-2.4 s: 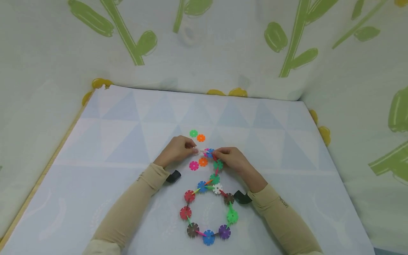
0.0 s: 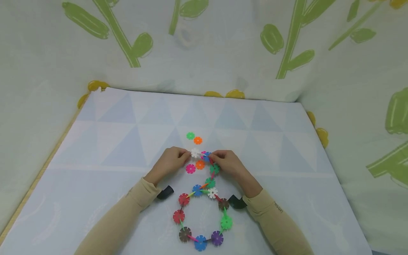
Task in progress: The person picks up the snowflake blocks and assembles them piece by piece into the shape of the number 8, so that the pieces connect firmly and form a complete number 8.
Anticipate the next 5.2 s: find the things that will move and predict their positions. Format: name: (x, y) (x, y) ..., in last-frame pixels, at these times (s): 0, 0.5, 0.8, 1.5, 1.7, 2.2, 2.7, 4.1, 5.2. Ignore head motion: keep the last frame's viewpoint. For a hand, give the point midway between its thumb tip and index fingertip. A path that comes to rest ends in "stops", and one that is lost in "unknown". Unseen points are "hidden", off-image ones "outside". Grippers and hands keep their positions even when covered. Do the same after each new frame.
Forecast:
white snowflake block: (201, 156) (203, 153) (203, 153) (202, 153) (202, 153) (202, 153) (202, 155) (208, 155) (217, 157)
white snowflake block: (195, 153) (197, 151) (197, 151) (197, 151) (197, 151) (196, 152) (196, 153) (202, 153) (212, 153)
pink snowflake block: (191, 169) (190, 168) (190, 168) (187, 163) (188, 158) (188, 153) (189, 155) (195, 154) (205, 155)
left hand: (188, 160) (191, 170) (188, 169) (185, 164) (185, 160) (185, 156) (188, 159) (194, 157) (185, 137)
right hand: (207, 158) (209, 157) (209, 157) (208, 157) (208, 157) (208, 158) (208, 158) (211, 151) (214, 151)

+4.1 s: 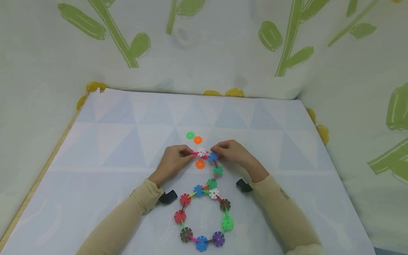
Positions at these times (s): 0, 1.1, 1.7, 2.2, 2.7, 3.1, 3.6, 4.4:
white snowflake block: (207, 154) (217, 156) stops
white snowflake block: (201, 152) (212, 153) stops
pink snowflake block: (195, 154) (204, 155) stops
green snowflake block: (190, 135) (190, 135) (191, 136) (187, 144) (192, 153) (194, 153) stops
left hand: (193, 157) (185, 137) (187, 136) (184, 145) (190, 156) (192, 155) (195, 157) (194, 153)

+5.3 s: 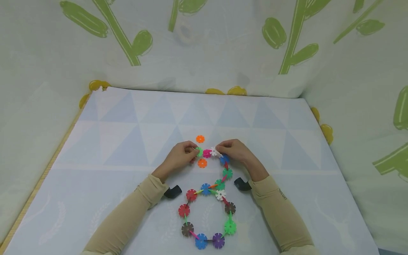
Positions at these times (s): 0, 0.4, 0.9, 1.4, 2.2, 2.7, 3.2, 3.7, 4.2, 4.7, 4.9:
pink snowflake block: (207, 153) (207, 154) (207, 153) (207, 153) (208, 153) (207, 152) (209, 151) (211, 149) (215, 147) stops
green snowflake block: (200, 152) (200, 152) (200, 151) (199, 151) (201, 152) (201, 151) (202, 149) (203, 148) (207, 146) stops
left hand: (197, 152) (197, 152) (197, 152) (196, 152) (198, 153) (198, 152) (200, 149) (200, 150) (198, 139) stops

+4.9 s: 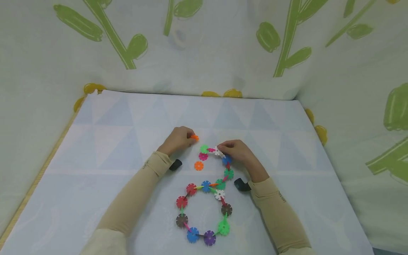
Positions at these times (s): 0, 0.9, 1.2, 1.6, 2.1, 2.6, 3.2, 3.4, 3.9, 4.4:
orange snowflake block: (194, 138) (195, 153) (196, 153) (196, 153) (196, 153) (196, 154) (198, 154) (198, 154) (199, 153) (202, 155)
left hand: (194, 141) (193, 157) (195, 157) (195, 157) (195, 156) (197, 157) (198, 157) stops
right hand: (217, 148) (216, 149) (216, 149) (216, 149) (215, 150) (214, 151) (215, 151) (215, 151) (209, 148) (208, 151)

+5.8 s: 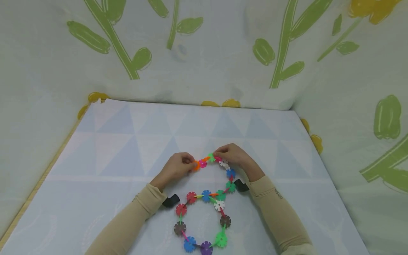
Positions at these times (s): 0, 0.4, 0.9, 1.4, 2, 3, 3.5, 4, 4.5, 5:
pink snowflake block: (203, 164) (203, 164) (203, 164) (203, 164) hidden (194, 165) (191, 169) stops
left hand: (194, 165) (195, 163) (195, 163) (196, 162) (196, 163) (191, 166) (188, 173) (189, 174) stops

